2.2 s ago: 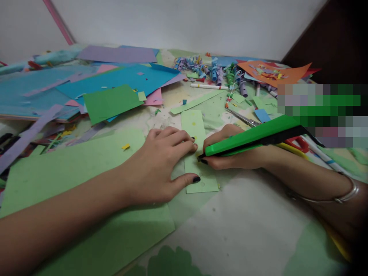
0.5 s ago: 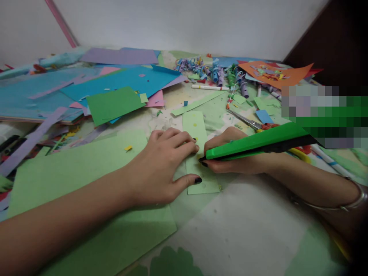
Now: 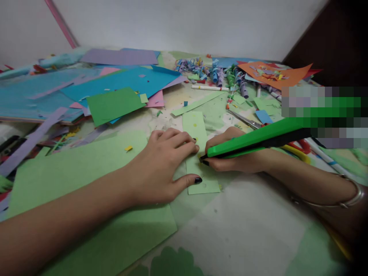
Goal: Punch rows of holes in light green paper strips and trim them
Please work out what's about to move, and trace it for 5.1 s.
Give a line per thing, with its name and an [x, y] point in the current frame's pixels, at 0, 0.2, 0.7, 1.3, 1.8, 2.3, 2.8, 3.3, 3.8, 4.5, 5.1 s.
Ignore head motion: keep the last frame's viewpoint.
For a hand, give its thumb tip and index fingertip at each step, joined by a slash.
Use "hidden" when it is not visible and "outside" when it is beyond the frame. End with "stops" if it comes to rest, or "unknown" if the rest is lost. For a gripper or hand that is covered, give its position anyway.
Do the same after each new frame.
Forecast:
green utility knife: [267, 135] [267, 135] [267, 135] [276, 137] [285, 132] [290, 147] [293, 152] [273, 145] [270, 136] [278, 141] [289, 145]
left hand: [198, 176]/[197, 158] [198, 177]/[197, 158] [199, 176]/[197, 158] [203, 181]/[211, 150] [213, 179]/[202, 150] [201, 172]/[200, 145] [202, 190]/[202, 148] [207, 190]/[200, 152] [211, 194]/[207, 179] [209, 192]/[208, 178] [211, 190]/[207, 175]
right hand: [208, 162]/[221, 165] [209, 161]/[220, 165] [208, 161]/[219, 164] [209, 162]/[230, 163] [212, 159]/[229, 163] [212, 160]/[225, 167] [216, 165]/[225, 171] [215, 166]/[219, 167] [214, 163]/[224, 167] stops

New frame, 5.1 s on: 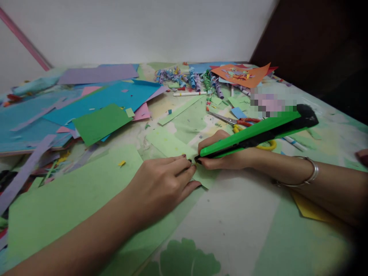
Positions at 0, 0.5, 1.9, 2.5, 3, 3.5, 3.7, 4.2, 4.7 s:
green utility knife: [253, 136] [244, 130] [255, 133] [256, 131] [252, 132] [253, 129] [256, 130] [262, 133] [257, 132]
light green dotted paper strip: [182, 153] [180, 155] [180, 160] [180, 161] [178, 166] [181, 162] [181, 161] [182, 160] [182, 165]
left hand: [200, 183]/[197, 172] [205, 178]/[192, 175] [188, 167]/[179, 153] [187, 167]/[189, 151] [186, 171]/[185, 156] [184, 173]/[196, 168] [184, 172]/[195, 169] [183, 171]/[194, 172] [189, 177]/[190, 169]

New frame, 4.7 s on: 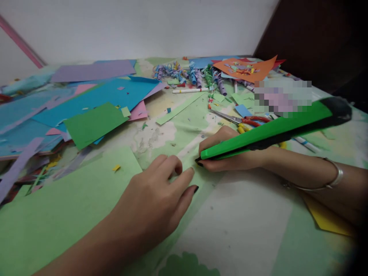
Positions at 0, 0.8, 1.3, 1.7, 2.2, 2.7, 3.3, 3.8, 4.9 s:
green utility knife: [269, 133] [267, 129] [265, 129] [253, 129] [265, 128] [268, 129] [250, 125] [261, 127] [258, 131]
light green dotted paper strip: [182, 170] [184, 174] [186, 183] [189, 183] [190, 180] [191, 181] [195, 183] [198, 181] [194, 180]
left hand: [191, 184]/[191, 174] [192, 185]/[197, 173] [198, 191]/[193, 172] [200, 192]/[200, 170] [200, 193]/[201, 170] [201, 194]/[198, 169] [203, 191]/[197, 177] [200, 187]/[196, 165] [219, 221]/[199, 193]
right hand: [204, 162]/[214, 164] [206, 160]/[215, 162] [204, 162]/[218, 163] [205, 160]/[217, 162] [205, 161]/[215, 163] [204, 162]/[214, 163] [201, 156]/[212, 158] [201, 158]/[211, 159] [199, 158]/[207, 161]

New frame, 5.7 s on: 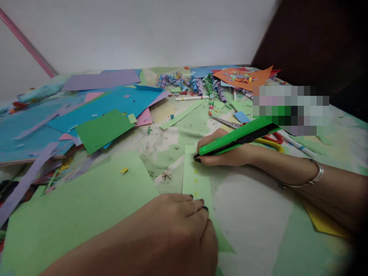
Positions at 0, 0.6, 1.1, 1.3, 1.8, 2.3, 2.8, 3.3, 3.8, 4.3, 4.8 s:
green utility knife: [246, 133] [248, 134] [256, 135] [258, 133] [251, 133] [259, 136] [262, 132] [219, 174] [252, 205] stops
light green dotted paper strip: [197, 189] [209, 208] [212, 208] [213, 209] [213, 209] [213, 210] [206, 206] [186, 184] [223, 166] [229, 191] [223, 205]
left hand: [208, 222]/[211, 231] [201, 228]/[208, 183] [199, 219]/[207, 184] [200, 216]/[208, 183] [201, 220]/[208, 183] [201, 219]/[207, 182] [192, 188]/[203, 176] [174, 163]/[190, 147] [194, 149]/[177, 97] [222, 146]/[219, 141] [213, 154]/[214, 147]
right hand: [201, 159]/[208, 163] [201, 160]/[208, 162] [201, 160]/[208, 163] [201, 161]/[207, 163] [201, 160]/[209, 162] [200, 161]/[209, 163] [203, 136]/[209, 143] [210, 141]/[202, 142] [230, 128]/[233, 143] [232, 145]/[237, 161] [226, 155]/[236, 171]

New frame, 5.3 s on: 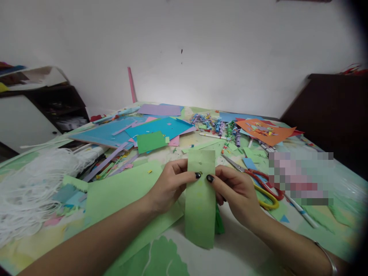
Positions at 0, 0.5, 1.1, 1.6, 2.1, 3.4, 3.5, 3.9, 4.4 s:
light green dotted paper strip: [201, 199] [202, 195] [202, 209] [199, 211] [200, 212] [203, 214] stops
left hand: [203, 176]/[207, 171] [195, 175]/[205, 169] [202, 175]/[208, 174] [203, 176]/[207, 173] [201, 173]/[199, 173] [199, 171]/[195, 166] [202, 172]/[200, 171] [206, 179]/[207, 173] [206, 181]/[207, 174]
right hand: [209, 176]/[212, 189] [211, 176]/[214, 189] [211, 176]/[210, 188] [208, 178]/[208, 189] [207, 176]/[207, 187] [203, 183]/[199, 190] [202, 185]/[198, 190] [201, 185]/[198, 191] [200, 185]/[195, 191]

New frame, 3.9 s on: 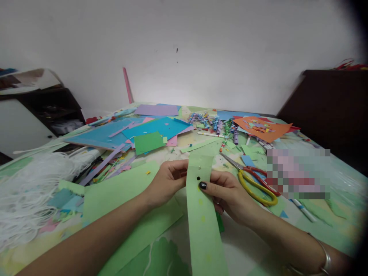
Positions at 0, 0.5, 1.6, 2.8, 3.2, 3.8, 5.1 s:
light green dotted paper strip: [202, 215] [202, 215] [220, 138] [204, 141] [198, 153] [209, 160] [210, 165]
red and yellow handled scissors: [250, 178] [250, 178] [250, 178] [253, 168] [256, 169] [235, 184] [234, 185]
left hand: [204, 178]/[205, 172] [204, 181]/[205, 173] [189, 161]/[189, 158] [190, 168]/[188, 160] [188, 169]/[190, 157] [189, 176]/[196, 167] [191, 179]/[198, 170]
right hand: [199, 184]/[196, 191] [198, 184]/[193, 191] [223, 163]/[222, 172] [251, 173]/[248, 161] [248, 178]/[250, 159] [239, 189]/[230, 175] [241, 192]/[230, 175]

